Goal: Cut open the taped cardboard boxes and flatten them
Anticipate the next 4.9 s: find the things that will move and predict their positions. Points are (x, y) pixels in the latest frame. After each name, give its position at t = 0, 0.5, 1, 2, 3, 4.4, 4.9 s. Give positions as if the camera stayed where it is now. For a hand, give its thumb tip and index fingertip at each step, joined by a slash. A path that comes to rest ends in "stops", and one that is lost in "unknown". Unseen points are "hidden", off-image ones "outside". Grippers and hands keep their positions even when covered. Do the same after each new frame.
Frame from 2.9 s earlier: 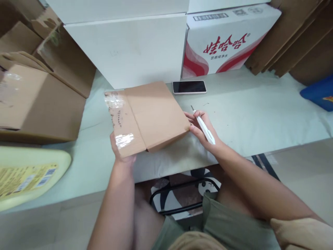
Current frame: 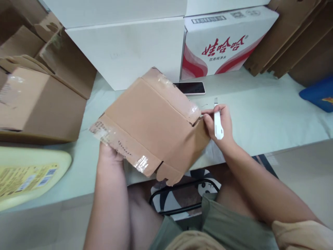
taped brown cardboard box: (152, 126) (149, 125) (155, 118) (167, 147) hidden (292, 26) (282, 32)
white utility knife: (217, 122) (194, 120) stops
left hand: (107, 118)/(119, 124) (90, 120)/(107, 118) (76, 131)/(109, 119) (120, 132)/(124, 128) (111, 119)/(110, 119) (127, 117)/(128, 117) (127, 118)/(129, 117)
right hand: (203, 115)/(212, 113) (209, 113)/(207, 108) (202, 117)/(197, 117) (202, 118)/(195, 119) (226, 112)/(219, 109) (281, 62)/(308, 47) (272, 60)/(279, 50)

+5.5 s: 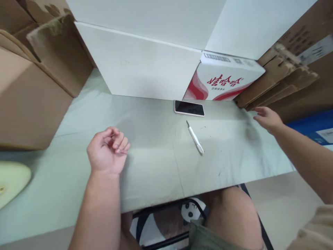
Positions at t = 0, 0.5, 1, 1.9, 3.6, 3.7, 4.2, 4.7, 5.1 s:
brown cardboard box with torn surface: (29, 101) (29, 101) (12, 97) (162, 152) (151, 123) (146, 115) (166, 135) (147, 158) (149, 158)
left hand: (113, 130)/(115, 135) (71, 141)/(76, 150) (48, 144)/(47, 161) (79, 129)/(99, 125) (107, 126)/(110, 122) (116, 124)/(124, 134) (155, 148)/(148, 159) (134, 139)/(124, 122) (132, 138)/(122, 126)
right hand: (251, 117)/(254, 112) (95, 106)/(101, 117) outside (205, 180)/(203, 171) (210, 157)/(195, 132) (209, 167)/(196, 139) (200, 165)/(190, 151) (186, 194)/(175, 181) (195, 144)/(198, 135)

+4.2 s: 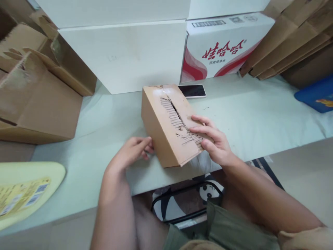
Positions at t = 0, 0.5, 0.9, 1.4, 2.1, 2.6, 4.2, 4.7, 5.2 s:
white utility knife: (197, 125) (197, 125) (197, 119) (200, 104) (188, 142) (188, 142) (184, 126) hidden hidden
brown cardboard box with torn surface: (172, 125) (154, 149) (157, 150) (174, 156) (176, 160) (176, 160) hidden (151, 137) (169, 115)
left hand: (156, 135)/(153, 147) (130, 129)/(120, 115) (128, 128)/(119, 120) (147, 128)/(139, 120) (153, 129)/(148, 120) (154, 130)/(149, 120) unknown
right hand: (198, 143)/(187, 131) (186, 171)/(174, 160) (198, 126)/(200, 117) (211, 114)/(200, 109) (194, 147)/(177, 145) (194, 149)/(174, 148) (187, 136)/(182, 130) (194, 148)/(176, 126) (180, 140)/(182, 125)

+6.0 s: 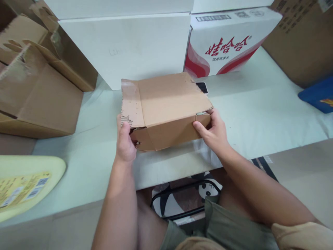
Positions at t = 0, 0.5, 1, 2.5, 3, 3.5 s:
brown cardboard box with torn surface: (165, 111) (163, 124) (154, 125) (325, 50) (297, 38) (276, 30)
right hand: (192, 121)/(197, 112) (209, 114)/(197, 109) (204, 118)/(199, 114) (319, 96)/(330, 96) unknown

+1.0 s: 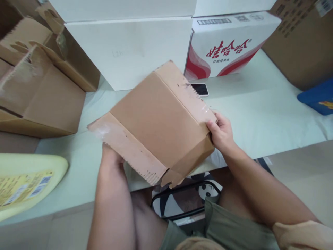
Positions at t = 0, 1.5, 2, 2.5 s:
brown cardboard box with torn surface: (156, 125) (323, 53) (296, 42) (276, 33)
left hand: (118, 117)/(126, 116) (110, 119)/(118, 114) (121, 114)/(130, 113) (114, 116)/(124, 114)
right hand: (205, 119)/(200, 115) (318, 98)/(328, 99) unknown

